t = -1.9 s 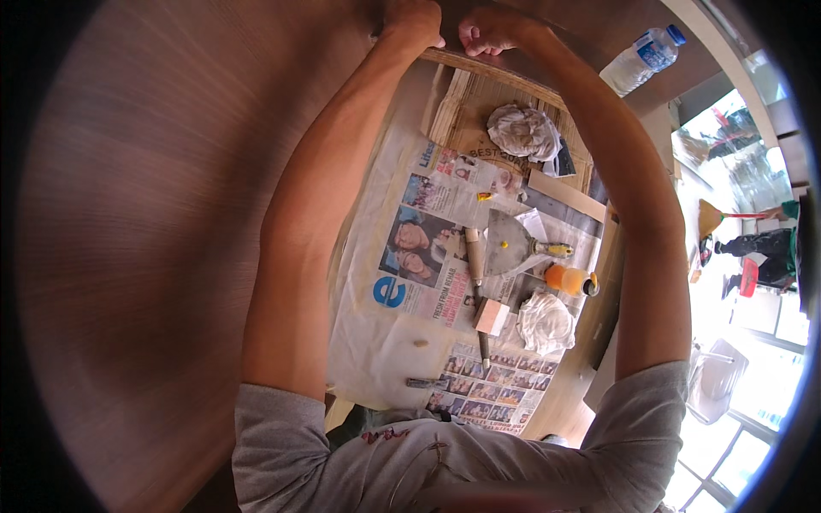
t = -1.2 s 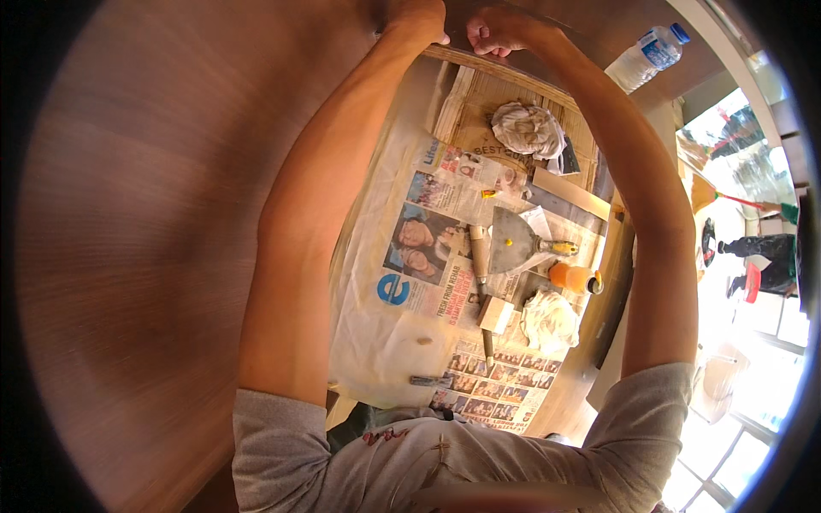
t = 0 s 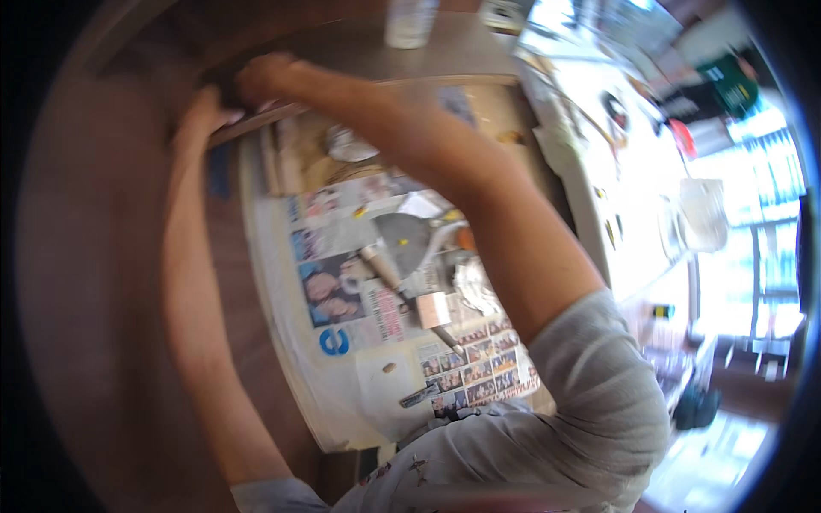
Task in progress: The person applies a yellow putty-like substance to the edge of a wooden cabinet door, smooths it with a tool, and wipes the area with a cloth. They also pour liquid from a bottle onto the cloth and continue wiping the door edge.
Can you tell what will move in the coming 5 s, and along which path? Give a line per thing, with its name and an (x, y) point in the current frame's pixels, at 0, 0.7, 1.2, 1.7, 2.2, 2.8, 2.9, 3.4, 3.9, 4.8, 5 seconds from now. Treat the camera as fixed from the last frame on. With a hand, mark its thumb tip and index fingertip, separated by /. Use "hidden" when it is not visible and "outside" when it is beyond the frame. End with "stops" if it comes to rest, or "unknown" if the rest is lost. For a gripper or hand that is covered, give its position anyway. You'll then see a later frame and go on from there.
left hand: (237, 116)/(219, 97) (230, 120)/(208, 110) (233, 122)/(211, 110) (246, 116)/(223, 103) (245, 113)/(225, 104) (245, 114)/(225, 103) (245, 113)/(224, 101) (236, 118)/(217, 101) (240, 118)/(220, 101) (242, 108)/(229, 98) (240, 108)/(228, 99)
right hand: (256, 104)/(260, 96) (255, 110)/(250, 101) (257, 109)/(253, 100) (271, 104)/(266, 101) (279, 95)/(278, 93) (284, 96)/(283, 94) (281, 98)/(281, 96) (264, 104)/(264, 98) (262, 99)/(258, 94) (280, 100)/(280, 95) (280, 99)/(281, 94)

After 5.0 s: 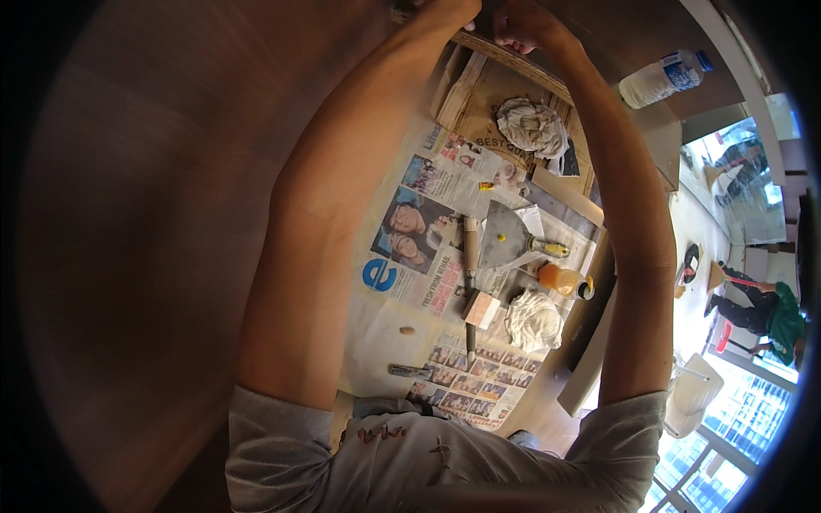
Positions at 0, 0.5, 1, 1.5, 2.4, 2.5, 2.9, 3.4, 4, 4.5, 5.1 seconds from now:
left hand: (460, 20)/(454, 4) (471, 16)/(468, 3) (479, 21)/(464, 5) (487, 35)/(465, 6) (463, 28)/(438, 4) (457, 25)/(433, 5) (452, 25)/(426, 10) (452, 24)/(426, 9) (451, 25)/(425, 10) (452, 27)/(427, 10) (464, 30)/(442, 9)
right hand: (500, 45)/(503, 41) (506, 42)/(505, 41) (511, 41)/(511, 40) (515, 41)/(516, 38) (495, 46)/(498, 40) (493, 42)/(499, 42) (484, 46)/(485, 30) (481, 43)/(483, 28) (484, 40)/(482, 26) (487, 45)/(485, 30) (497, 41)/(499, 39)

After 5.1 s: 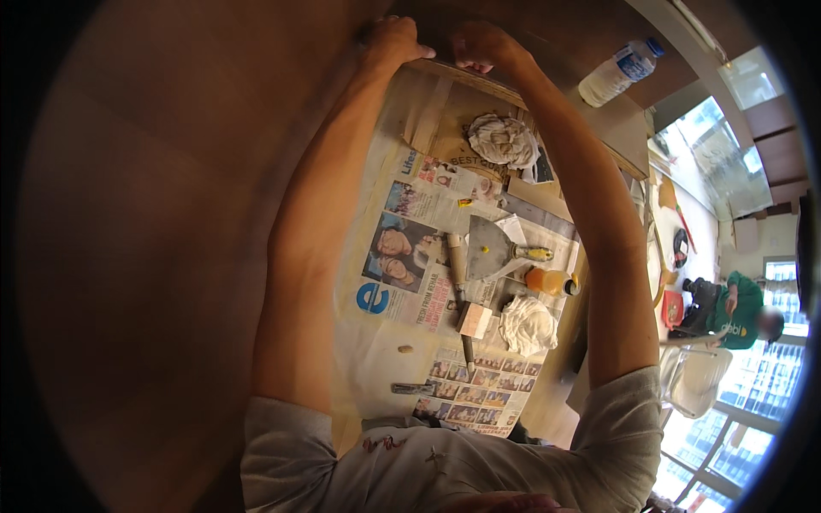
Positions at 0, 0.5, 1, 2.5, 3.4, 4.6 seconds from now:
left hand: (429, 57)/(407, 38) (436, 58)/(413, 39) (443, 55)/(420, 34) (411, 38)/(414, 33) (403, 209)/(407, 203) (404, 207)/(405, 204)
right hand: (459, 63)/(461, 61) (464, 63)/(464, 61) (471, 62)/(473, 60) (506, 59)/(498, 58) (503, 73)/(510, 71) (489, 203)/(493, 201)

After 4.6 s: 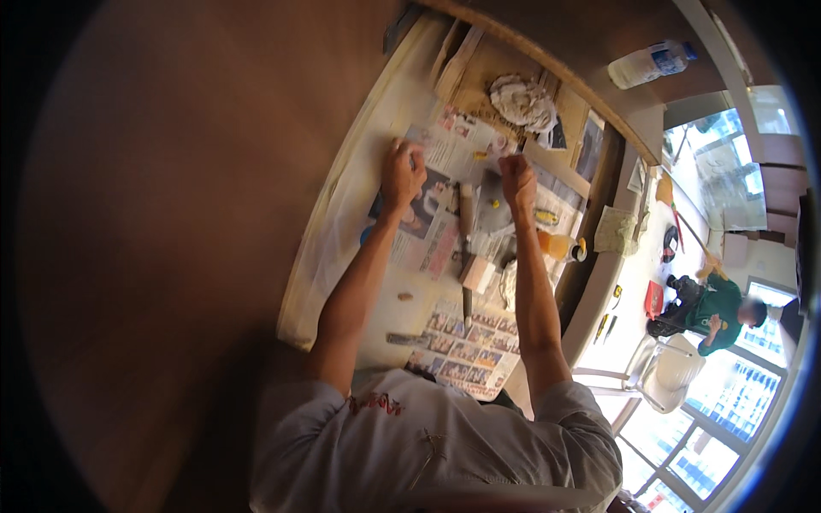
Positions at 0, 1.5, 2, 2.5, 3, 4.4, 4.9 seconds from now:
small yellow glue tube with nozzle: (481, 155) (516, 133) (543, 73) (544, 59) stops
right hand: (502, 160)/(505, 160) (512, 138)/(515, 134) (549, 84)/(555, 83) (547, 66)/(553, 68) stops

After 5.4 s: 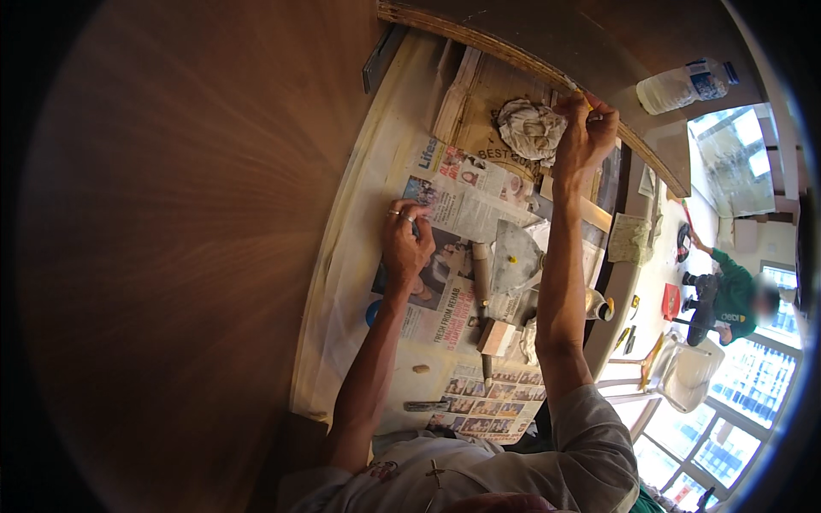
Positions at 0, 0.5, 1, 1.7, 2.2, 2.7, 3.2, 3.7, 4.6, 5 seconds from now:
small yellow glue tube with nozzle: (580, 94) (574, 94) (581, 101) (570, 89) (570, 89) (579, 92) (568, 89) (573, 93) (525, 202) (430, 48)
right hand: (580, 95)/(582, 96) (575, 94)/(577, 98) (575, 93)/(581, 97) (572, 96)/(570, 100) (566, 96)/(572, 100) (576, 94)/(577, 106) (566, 94)/(567, 104) (571, 99)/(570, 104) (531, 203)/(521, 199) (438, 58)/(438, 56)

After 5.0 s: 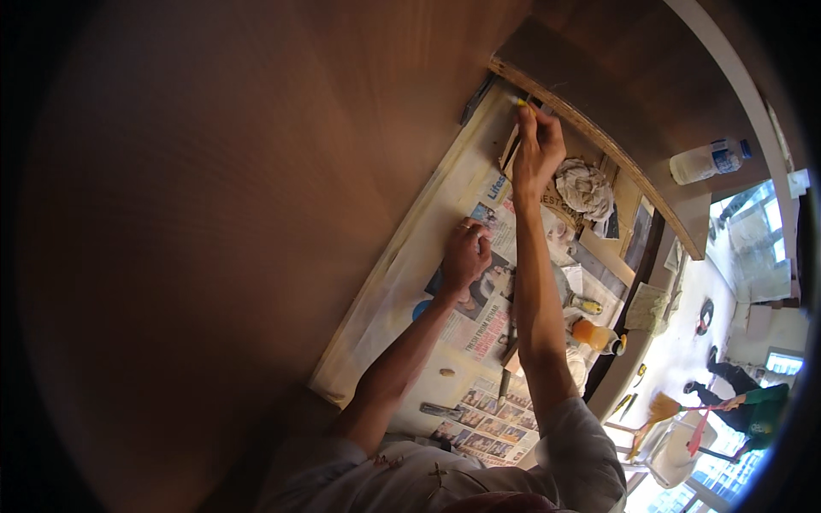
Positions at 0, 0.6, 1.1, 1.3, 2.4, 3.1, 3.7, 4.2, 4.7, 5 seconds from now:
small yellow glue tube with nozzle: (522, 103) (505, 72) (503, 69) (501, 68) (502, 66) (501, 64) (519, 73) (549, 194) (530, 297) (532, 311)
left hand: (483, 237)/(486, 236) (487, 247)/(486, 237) (487, 246)/(487, 238) (483, 245)/(485, 240) (481, 242)/(488, 241) (485, 243)/(489, 241) (485, 243)/(488, 242) (483, 234)/(489, 228) (500, 62)/(490, 59) (484, 42)/(472, 44)
right hand: (527, 112)/(525, 110) (505, 79)/(510, 90) (502, 78)/(505, 80) (498, 77)/(503, 77) (500, 74)/(502, 80) (498, 70)/(505, 76) (515, 71)/(522, 74) (556, 196)/(549, 195) (527, 293)/(522, 290) (529, 308)/(524, 305)

